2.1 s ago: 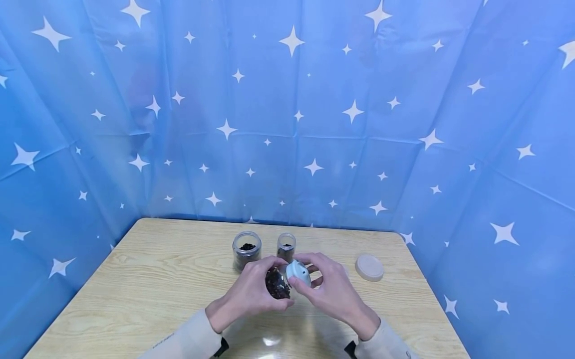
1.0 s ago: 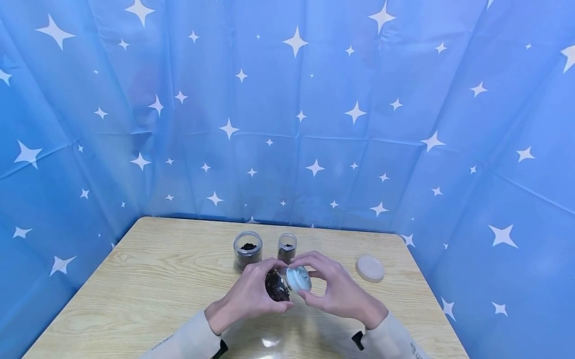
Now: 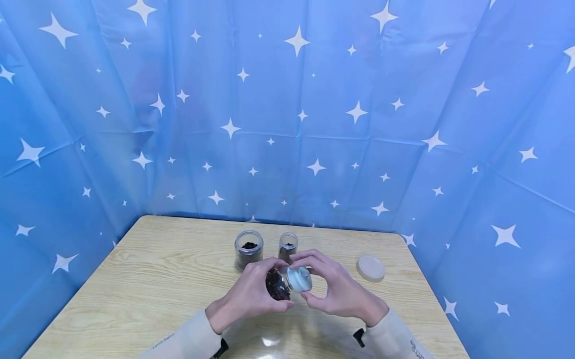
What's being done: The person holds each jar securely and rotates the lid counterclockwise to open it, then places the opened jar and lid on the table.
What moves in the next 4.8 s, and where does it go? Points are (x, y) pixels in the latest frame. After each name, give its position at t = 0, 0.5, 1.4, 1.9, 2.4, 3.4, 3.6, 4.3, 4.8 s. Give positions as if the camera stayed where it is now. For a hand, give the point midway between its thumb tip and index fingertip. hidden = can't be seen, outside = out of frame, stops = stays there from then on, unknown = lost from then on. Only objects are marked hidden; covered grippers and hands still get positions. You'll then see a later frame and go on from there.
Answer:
right hand: (304, 283) (303, 271) (302, 273) (303, 274) (303, 279) (306, 286) (305, 285) (301, 281) (301, 272)

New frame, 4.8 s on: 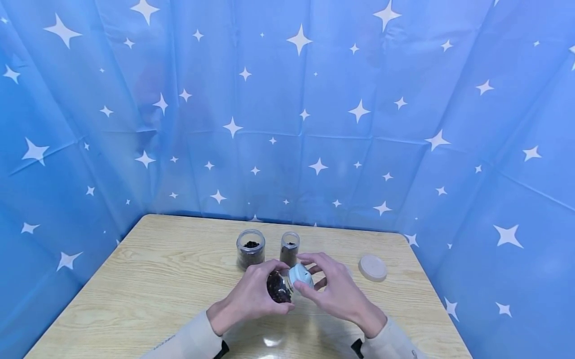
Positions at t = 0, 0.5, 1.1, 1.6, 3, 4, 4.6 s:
light blue jar lid: (302, 276) (301, 276) (301, 278) (303, 281) (315, 273) (338, 269) (337, 285)
right hand: (302, 272) (302, 274) (303, 277) (309, 284) (321, 274) (343, 268) (338, 287)

